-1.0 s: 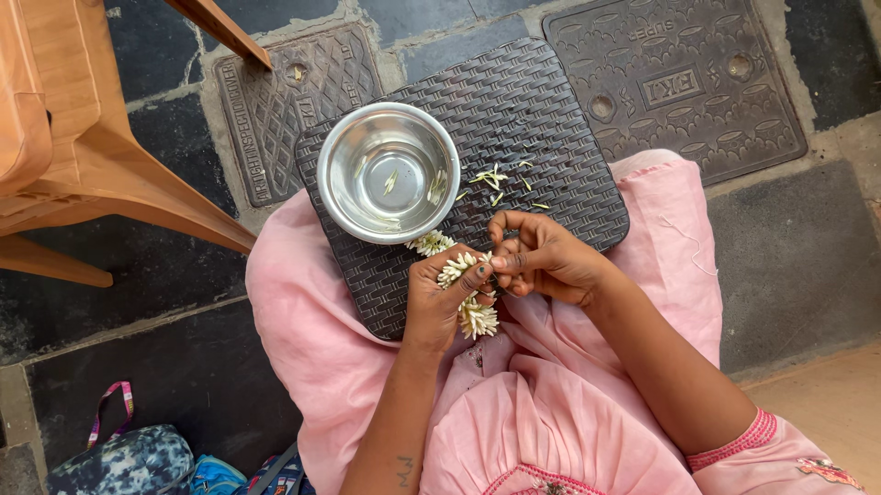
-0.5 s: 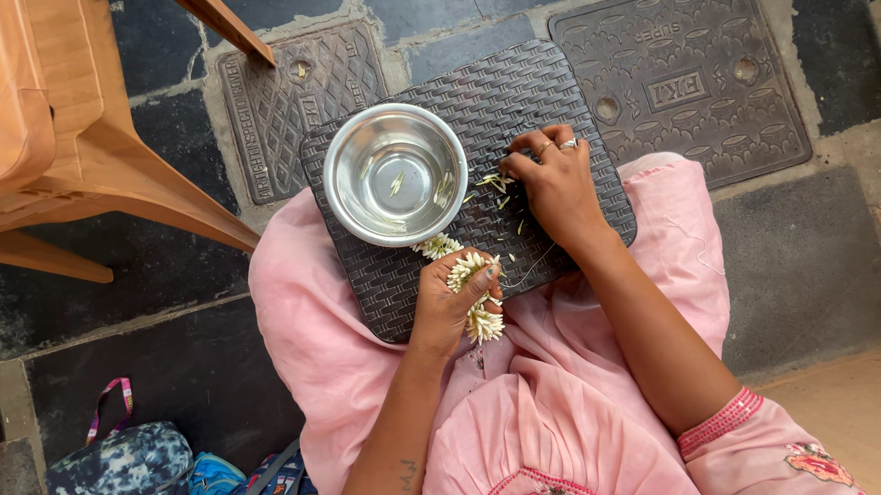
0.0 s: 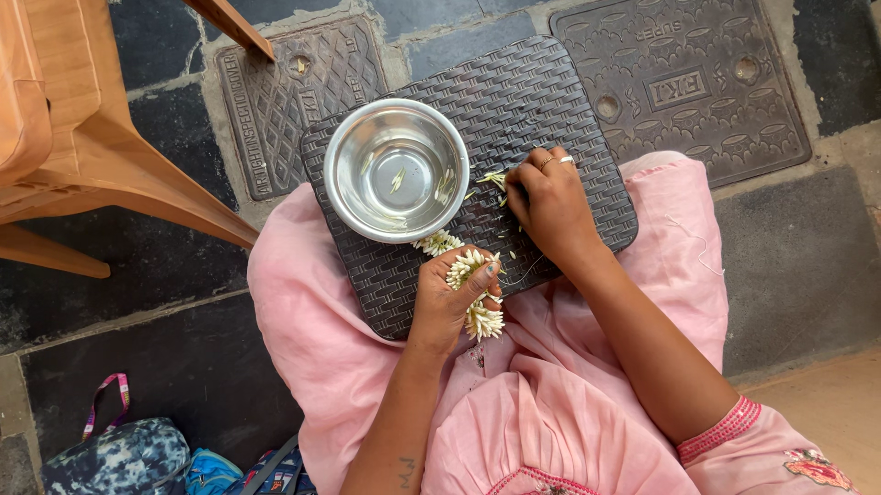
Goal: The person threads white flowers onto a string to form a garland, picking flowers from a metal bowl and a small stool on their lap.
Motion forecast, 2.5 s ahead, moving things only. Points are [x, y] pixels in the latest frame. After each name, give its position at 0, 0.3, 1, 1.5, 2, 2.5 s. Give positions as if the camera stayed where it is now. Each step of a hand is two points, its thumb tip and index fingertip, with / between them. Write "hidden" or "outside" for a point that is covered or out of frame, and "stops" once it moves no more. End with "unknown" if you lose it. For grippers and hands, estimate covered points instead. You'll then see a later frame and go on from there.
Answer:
right hand: [508, 186]/[513, 179] [502, 192]/[508, 184] [511, 195]/[511, 182] [531, 198]/[517, 201] [515, 190]/[514, 180] [509, 188]/[505, 177]

